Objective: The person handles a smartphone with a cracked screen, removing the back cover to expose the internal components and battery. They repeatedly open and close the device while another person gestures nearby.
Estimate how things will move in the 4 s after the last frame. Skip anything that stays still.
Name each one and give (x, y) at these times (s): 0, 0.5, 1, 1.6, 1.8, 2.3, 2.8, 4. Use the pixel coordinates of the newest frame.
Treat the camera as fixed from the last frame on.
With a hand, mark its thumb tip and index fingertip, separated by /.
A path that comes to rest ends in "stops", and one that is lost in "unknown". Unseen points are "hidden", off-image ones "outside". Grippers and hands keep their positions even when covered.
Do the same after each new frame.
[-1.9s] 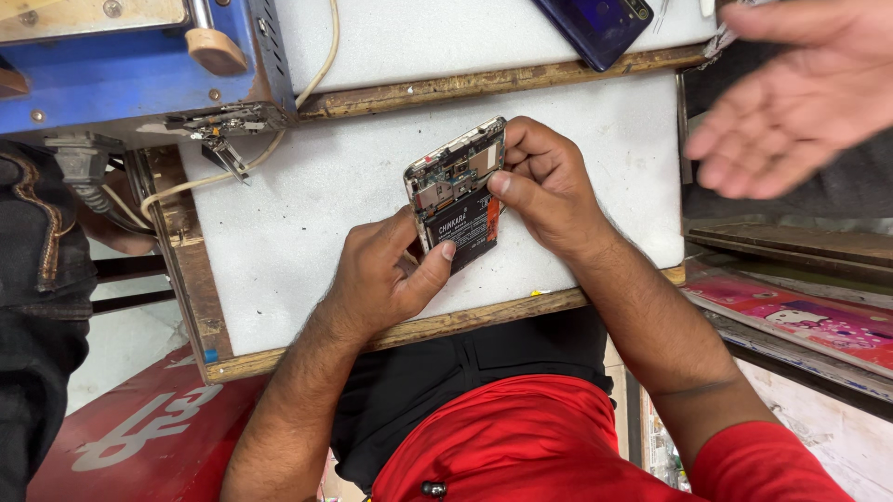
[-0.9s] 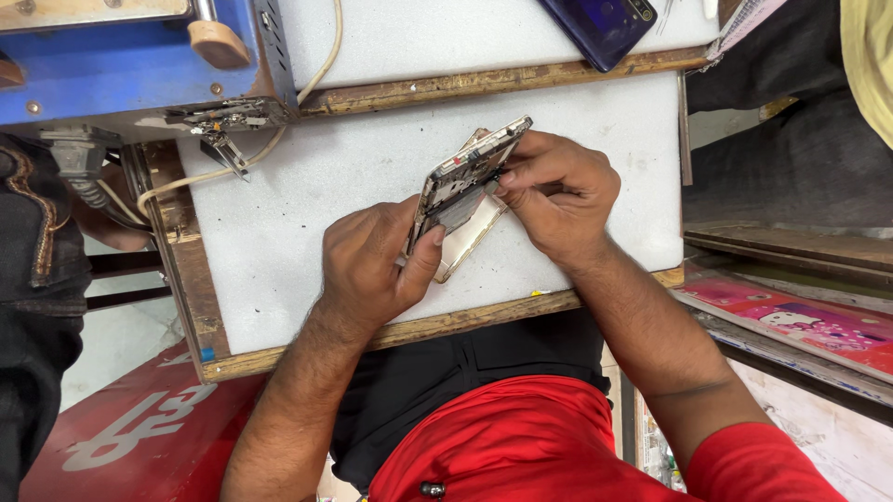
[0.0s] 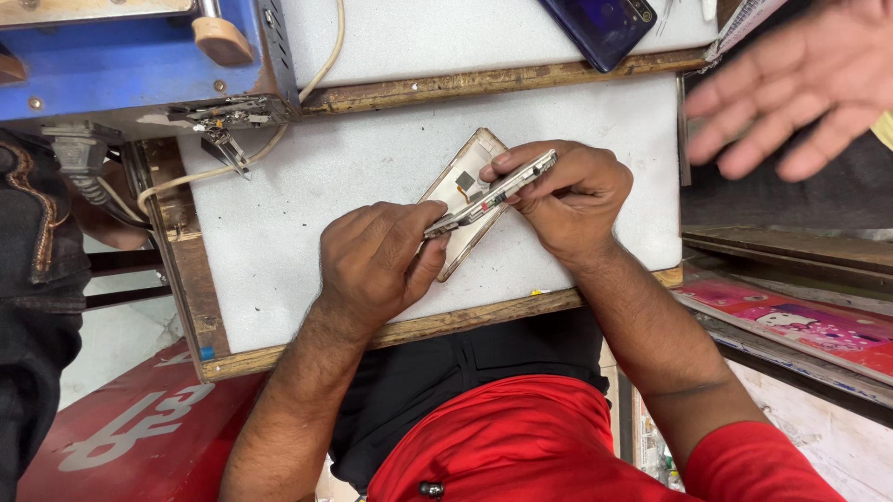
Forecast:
white smartphone with cracked screen and exposed battery: (486, 199) (490, 201) (483, 196) (473, 185) (502, 190) (497, 194) (465, 116) (454, 123)
left hand: (449, 231)/(439, 204) (448, 230)/(438, 206) (458, 251)/(457, 213) (428, 262)/(492, 179) (467, 278)/(524, 184) (459, 268)/(526, 192) (490, 205)/(463, 110) (497, 196)/(428, 90)
right hand: (509, 191)/(528, 186) (509, 196)/(525, 161) (520, 181)/(520, 144) (517, 157)/(498, 99) (536, 153)/(522, 102) (535, 163)/(522, 109) (512, 161)/(514, 84) (501, 136)/(489, 116)

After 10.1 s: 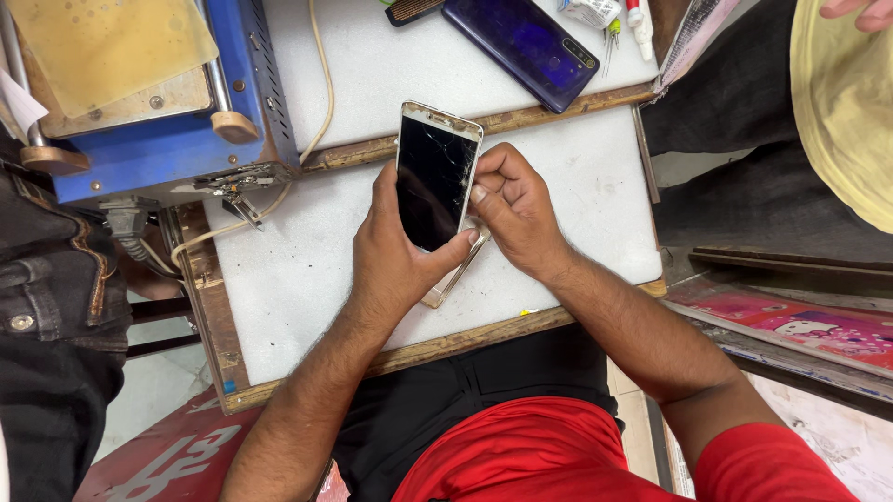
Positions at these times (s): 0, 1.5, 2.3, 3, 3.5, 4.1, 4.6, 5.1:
white smartphone with cracked screen and exposed battery: (435, 177) (436, 177) (436, 177) (424, 196) (450, 220) (476, 182) (459, 202) (455, 211)
left hand: (475, 234)/(407, 155) (475, 234)/(408, 157) (475, 234)/(407, 157) (434, 249)/(444, 168) (388, 244)/(492, 237) (417, 241)/(466, 218) (449, 266)/(435, 204) (451, 263)/(447, 223)
right hand: (475, 186)/(471, 178) (477, 183)/(473, 175) (476, 184)/(473, 176) (502, 177)/(486, 161) (500, 202)/(467, 197) (510, 151)/(484, 157) (481, 170)/(458, 184) (474, 178)/(454, 197)

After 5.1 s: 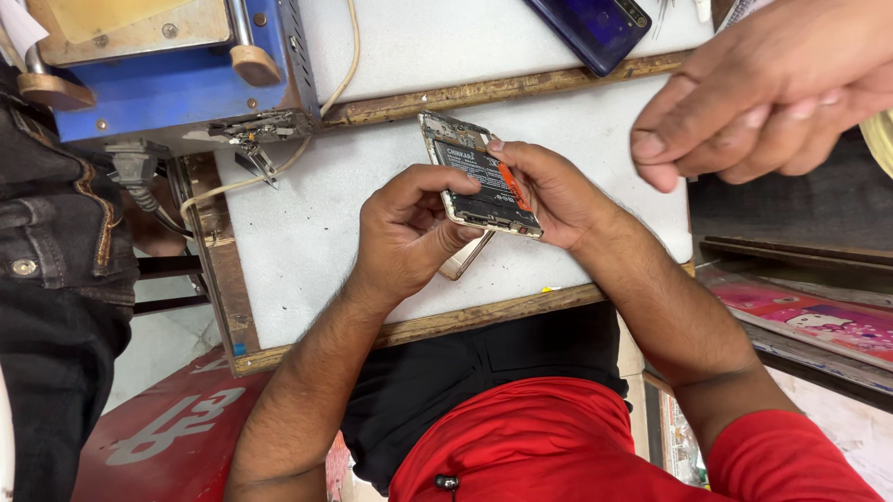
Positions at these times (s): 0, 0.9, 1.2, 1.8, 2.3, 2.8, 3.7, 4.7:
white smartphone with cracked screen and exposed battery: (479, 177) (490, 113) (466, 96) (496, 105) (490, 148) (465, 164) (515, 142) (493, 172)
left hand: (473, 231)/(472, 188) (454, 182)/(440, 127) (438, 170)/(422, 119) (465, 186)/(481, 152) (499, 200)/(508, 176) (456, 196)/(444, 195) (420, 232)/(408, 203) (468, 185)/(466, 164)
right hand: (498, 144)/(475, 163) (542, 97)/(510, 99) (544, 102)/(529, 76) (521, 140)/(498, 101) (533, 107)/(509, 100) (531, 212)/(493, 183) (520, 81)/(480, 79) (512, 128)/(479, 167)

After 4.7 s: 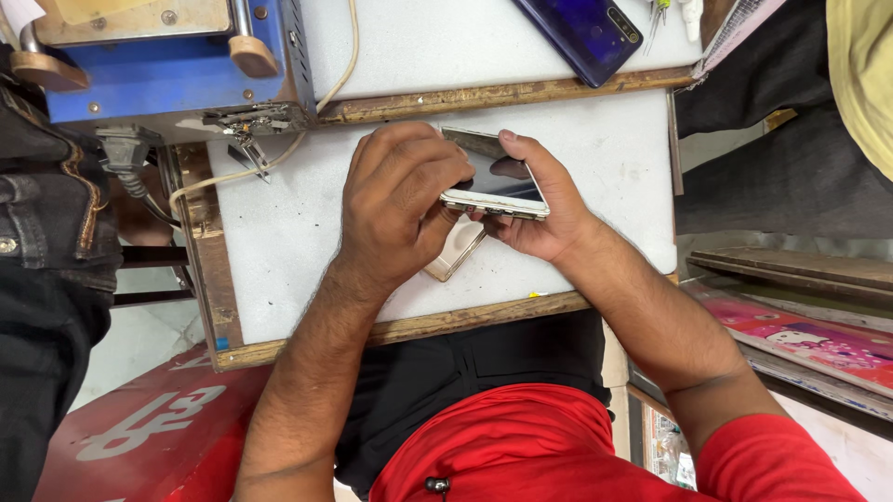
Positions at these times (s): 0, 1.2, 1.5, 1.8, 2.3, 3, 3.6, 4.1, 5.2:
white smartphone with cracked screen and exposed battery: (493, 174) (492, 144) (485, 139) (484, 148) (477, 146) (469, 165) (476, 175) (477, 176) (484, 182)
left hand: (468, 187)/(467, 166) (488, 206)/(464, 122) (485, 197)/(443, 109) (496, 205)/(439, 113) (495, 212)/(437, 116) (404, 177)/(500, 166) (423, 187)/(501, 173) (429, 196)/(497, 169) (436, 214)/(500, 186)
right hand: (513, 131)/(478, 169) (508, 155)/(489, 147) (520, 164)/(492, 159) (542, 164)/(494, 162) (543, 170)/(504, 173) (571, 144)/(551, 112) (522, 173)/(525, 143) (515, 165)/(516, 151) (523, 179)/(525, 169)

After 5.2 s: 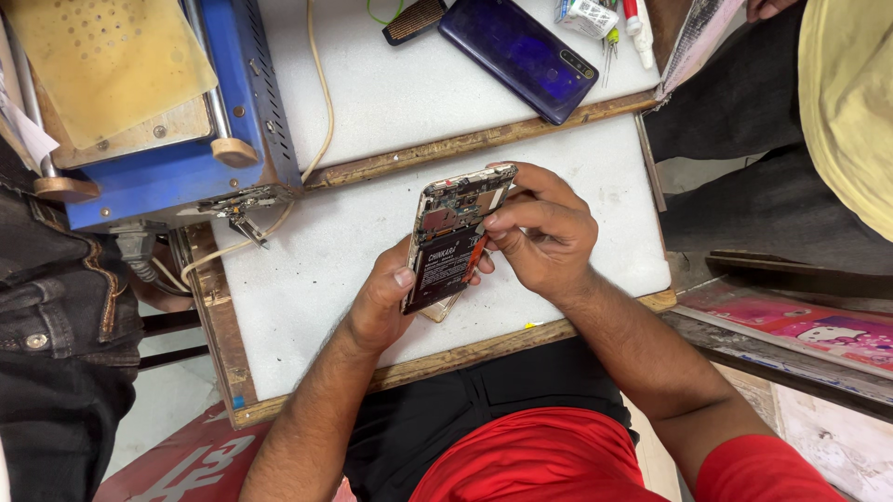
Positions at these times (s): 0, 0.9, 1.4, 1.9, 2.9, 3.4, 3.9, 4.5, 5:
white smartphone with cracked screen and exposed battery: (453, 234) (454, 233) (456, 233) (466, 242) (466, 239) (463, 238) (469, 226) (472, 222) (460, 226)
left hand: (407, 272)/(474, 233) (406, 263)/(476, 227) (411, 266)/(481, 226) (423, 283)/(487, 234) (426, 279)/(485, 233) (424, 283)/(478, 232) (442, 281)/(461, 211) (442, 276)/(460, 208) (419, 264)/(475, 222)
right hand: (489, 228)/(490, 219) (499, 224)/(498, 217) (504, 220)/(504, 216) (511, 228)/(514, 226) (509, 226)/(512, 226) (526, 224)/(530, 180) (504, 213)/(508, 205) (505, 218)/(508, 209) (515, 212)/(516, 203)

